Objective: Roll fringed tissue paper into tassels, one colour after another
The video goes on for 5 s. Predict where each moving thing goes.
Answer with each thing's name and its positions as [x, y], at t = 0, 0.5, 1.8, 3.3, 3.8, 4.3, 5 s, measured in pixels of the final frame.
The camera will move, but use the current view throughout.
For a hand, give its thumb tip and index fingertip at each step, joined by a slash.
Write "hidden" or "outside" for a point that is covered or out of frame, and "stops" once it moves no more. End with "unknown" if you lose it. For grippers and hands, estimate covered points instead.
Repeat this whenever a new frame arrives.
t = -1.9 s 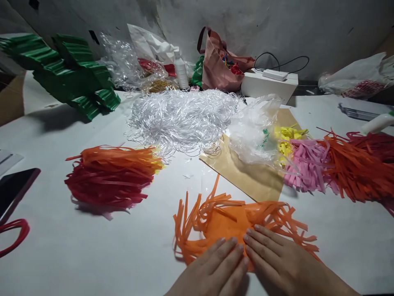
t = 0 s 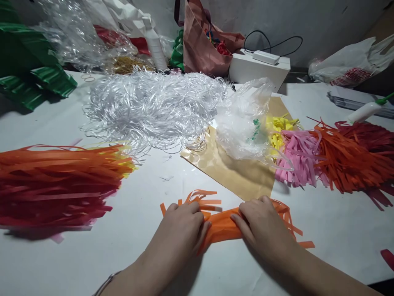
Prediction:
orange fringed tissue paper sheet: [222, 226] [220, 226] [226, 230] [217, 254] [216, 256] [217, 259] [218, 251]
left hand: [203, 218]/[199, 237] [201, 215]/[198, 231] [219, 265]/[227, 252] [196, 284]/[208, 279] [197, 284]/[209, 283] [196, 287]/[211, 289] [193, 270]/[206, 277]
right hand: [235, 210]/[245, 227] [237, 239]/[234, 246] [246, 253]/[235, 252] [235, 244]/[231, 239] [232, 253]/[234, 255] [238, 234]/[237, 244] [246, 251]/[238, 258]

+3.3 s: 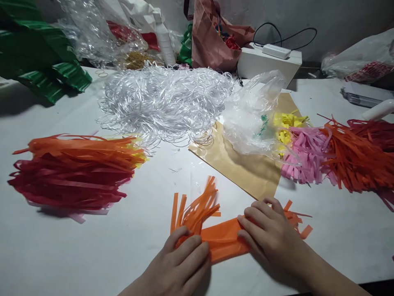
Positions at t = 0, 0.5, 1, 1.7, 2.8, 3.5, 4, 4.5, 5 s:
orange fringed tissue paper sheet: [223, 240] [222, 242] [223, 244] [224, 238] [221, 233] [220, 235] [223, 232] stops
left hand: [203, 264]/[214, 262] [205, 264]/[215, 265] [203, 266]/[217, 271] [201, 252]/[212, 259] [207, 241]/[212, 243] [197, 245]/[199, 254] [200, 231]/[205, 239] [207, 236]/[210, 247] [201, 228]/[205, 240]
right hand: [240, 232]/[236, 228] [237, 240]/[238, 243] [243, 224]/[241, 232] [250, 239]/[242, 246] [239, 238]/[232, 243] [244, 228]/[245, 237] [245, 219]/[245, 227] [227, 231]/[229, 241] [241, 221]/[239, 232]

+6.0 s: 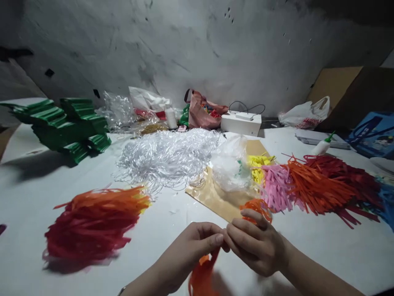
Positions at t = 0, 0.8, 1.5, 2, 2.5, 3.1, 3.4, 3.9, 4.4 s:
orange fringed tissue paper sheet: [220, 243] [240, 203] [238, 200] [236, 204] [236, 204] [240, 206] stops
left hand: [228, 236]/[225, 250] [239, 203]/[238, 206] [238, 201]/[237, 203] [228, 207]/[233, 212] [230, 204]/[233, 209] [243, 206]/[242, 215] [244, 207]/[241, 208] [241, 214]/[239, 217] [243, 206]/[239, 214]
right hand: [238, 244]/[224, 239] [241, 205]/[237, 196] [248, 204]/[241, 190] [246, 204]/[238, 199] [244, 201]/[238, 200] [247, 206]/[241, 201] [249, 205]/[240, 201] [250, 206]/[239, 203] [248, 207]/[240, 205]

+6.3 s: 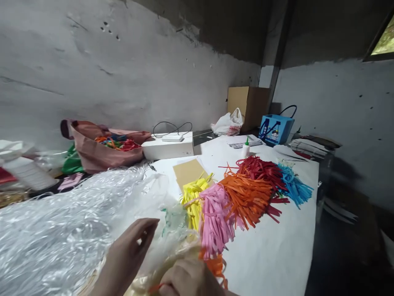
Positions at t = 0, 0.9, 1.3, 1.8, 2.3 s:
left hand: [157, 231]/[159, 228] outside outside outside outside

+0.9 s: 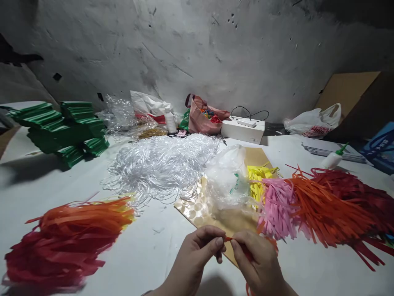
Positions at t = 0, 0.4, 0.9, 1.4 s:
left hand: [226, 239]/[225, 236] [226, 242]/[226, 241] [223, 246]/[230, 247] [224, 245]/[229, 246]

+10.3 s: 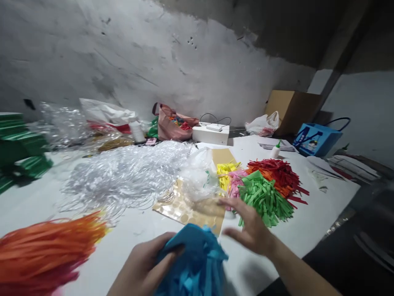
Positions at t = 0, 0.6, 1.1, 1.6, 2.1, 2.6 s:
blue fringed tissue paper stack: [194, 261] [180, 278] [185, 281] [187, 278] [190, 289] [192, 286]
left hand: [182, 252]/[186, 253] [168, 248]/[180, 246] [165, 262]/[172, 249] [168, 266]/[173, 251] [175, 278]/[179, 261] [177, 276]/[181, 260]
right hand: [219, 232]/[218, 200] [185, 254]/[180, 244] [179, 271]/[169, 272] [196, 291]/[173, 293] [185, 276]/[175, 283] [184, 274]/[185, 284]

